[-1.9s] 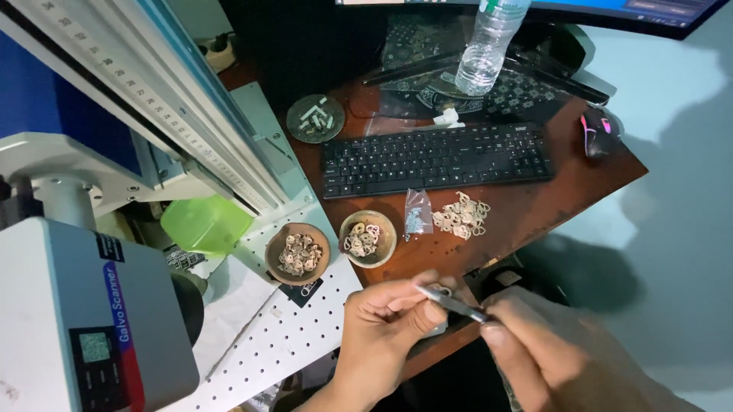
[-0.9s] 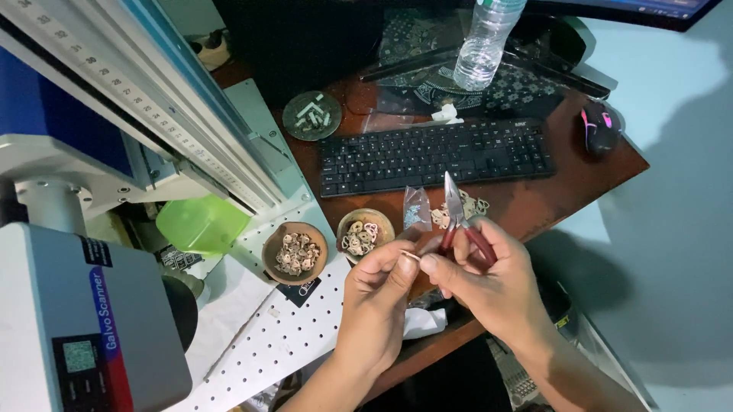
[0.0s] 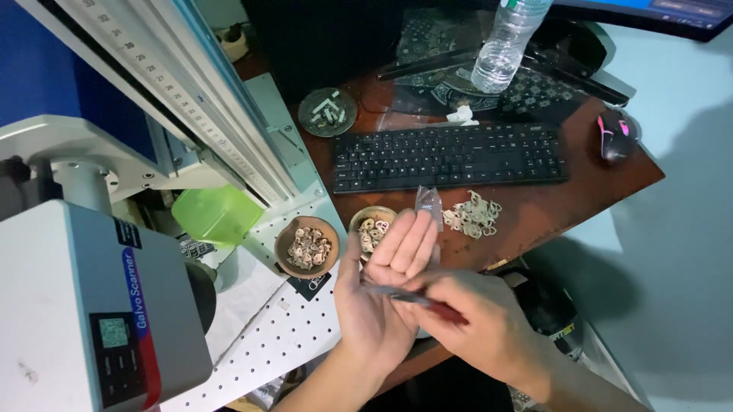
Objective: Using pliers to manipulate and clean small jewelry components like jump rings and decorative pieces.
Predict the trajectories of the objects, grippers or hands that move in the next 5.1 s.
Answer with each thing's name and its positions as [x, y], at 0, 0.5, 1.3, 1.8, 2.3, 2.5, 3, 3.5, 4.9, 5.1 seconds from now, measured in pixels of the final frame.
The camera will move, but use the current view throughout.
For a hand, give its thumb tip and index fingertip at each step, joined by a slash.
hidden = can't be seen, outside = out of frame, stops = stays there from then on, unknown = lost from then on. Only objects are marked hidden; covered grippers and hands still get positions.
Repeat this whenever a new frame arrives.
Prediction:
red-handled needle-nose pliers: [421, 302] [429, 302] [416, 305] [497, 278] [521, 317] [521, 324] [518, 354] [512, 310] [461, 229] [447, 232]
small gold heart pendant: hidden hidden hidden [455, 302] [470, 340] [468, 345] [463, 356] [459, 319] hidden hidden
left hand: [352, 234]/[412, 214] [341, 238]/[418, 214] [348, 236]/[421, 216] [433, 288]/[444, 300] [467, 348]/[466, 335] [468, 349]/[465, 340] [466, 347]/[462, 348] [462, 327]/[457, 313] [363, 248]/[375, 238] [375, 234]/[374, 229]
right hand: [415, 302]/[420, 290] [409, 311]/[420, 305] [419, 307]/[442, 323] [467, 306]/[520, 321] [481, 335]/[518, 351] [480, 337]/[480, 336] [472, 341]/[483, 350] [471, 323]/[475, 322] [446, 242]/[453, 228] [436, 242]/[447, 243]

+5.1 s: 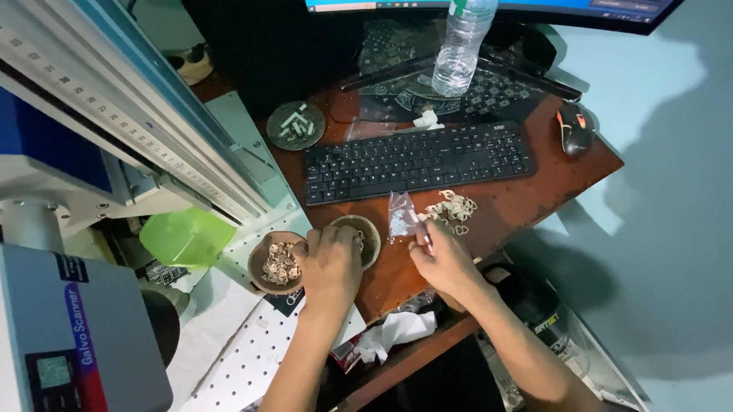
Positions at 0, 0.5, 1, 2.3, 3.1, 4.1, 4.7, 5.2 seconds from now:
red-handled needle-nose pliers: [421, 236] [406, 231] [431, 227] [505, 376] [512, 367] [498, 332] [517, 350] [514, 342]
small gold heart pendant: hidden hidden [367, 249] [424, 352] [430, 350] [430, 346] [444, 385] [441, 367]
left hand: [351, 244]/[350, 239] [349, 243]/[351, 237] [367, 245]/[366, 243] [420, 355]/[404, 361] [411, 355]/[417, 372] [408, 352]/[407, 356] [422, 373]/[410, 383] [421, 365]/[411, 382]
right hand: [411, 247]/[422, 247] [406, 244]/[410, 239] [412, 246]/[414, 247] [454, 380]/[442, 339] [469, 355]/[470, 311] [438, 351]/[433, 289] [450, 381]/[444, 319] [449, 375]/[448, 314]

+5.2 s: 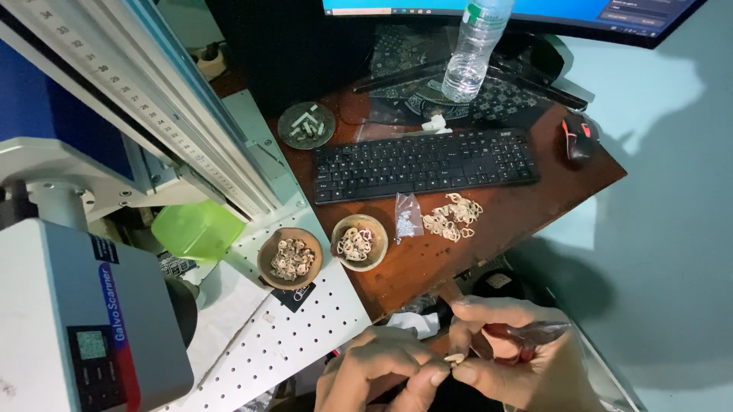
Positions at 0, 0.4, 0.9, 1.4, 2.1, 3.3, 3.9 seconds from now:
red-handled needle-nose pliers: [525, 336] [520, 333] [519, 340] [504, 312] [502, 334] [505, 352] [506, 347]
small gold heart pendant: [455, 358] [453, 355] [452, 356] [459, 344] [441, 371] [425, 363] [438, 368]
left hand: [439, 353]/[430, 369] [440, 349]/[427, 364] [429, 366]/[431, 380] [458, 389]/[463, 352] [441, 381]/[439, 354] [425, 377]/[422, 339] [436, 387]/[436, 344]
right hand: [460, 369]/[460, 309] [460, 364]/[457, 306] [455, 363]/[453, 304] [463, 354]/[444, 291] [457, 373]/[443, 312] [520, 348]/[536, 337] [523, 360]/[539, 353]

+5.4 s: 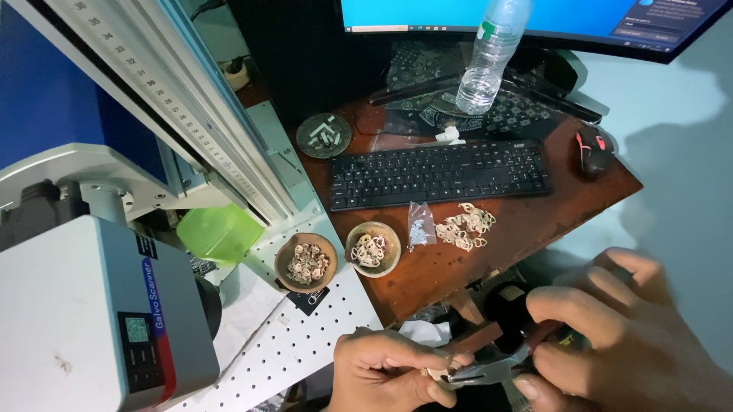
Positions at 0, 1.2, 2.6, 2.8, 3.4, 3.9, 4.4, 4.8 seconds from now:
red-handled needle-nose pliers: [513, 362] [519, 363] [510, 381] [511, 382] [520, 387] [525, 384] [513, 366] [469, 319]
small gold heart pendant: [442, 373] [441, 383] [434, 389] [432, 387] [444, 392] [442, 396] [438, 374] [426, 308]
left hand: [442, 385]/[443, 358] [436, 390]/[432, 364] [427, 379]/[435, 381] [422, 386]/[430, 360] [442, 375]/[443, 380] [432, 406]/[432, 389] [429, 376]/[431, 346] [428, 316]/[427, 292]
right hand: [523, 369]/[556, 367] [528, 379]/[557, 368] [508, 388]/[543, 392] [522, 378]/[545, 394] [546, 369]/[548, 329] [531, 391]/[569, 386] [528, 369]/[551, 375] [500, 333]/[485, 348]

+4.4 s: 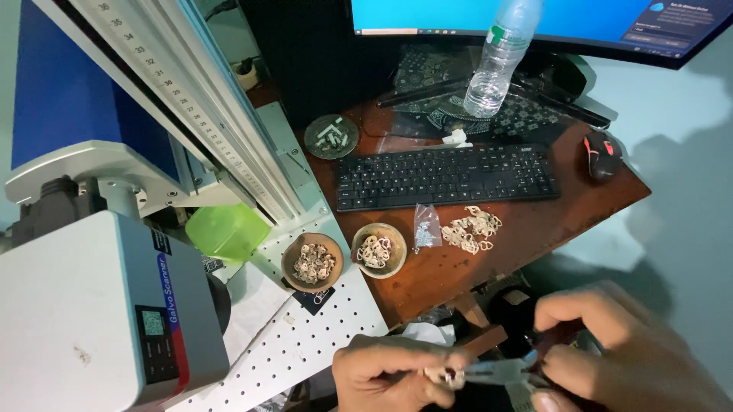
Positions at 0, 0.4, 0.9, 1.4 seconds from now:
red-handled needle-nose pliers: [521, 370] [477, 321] [471, 317] [468, 320]
small gold heart pendant: [447, 375] [434, 310] [439, 285] [442, 286]
left hand: [438, 376]/[440, 347] [437, 318]/[435, 293] [426, 294]/[428, 277] [428, 294]/[432, 277]
right hand: [536, 373]/[559, 379] [508, 336]/[493, 351] [495, 340]/[477, 334] [490, 334]/[468, 334]

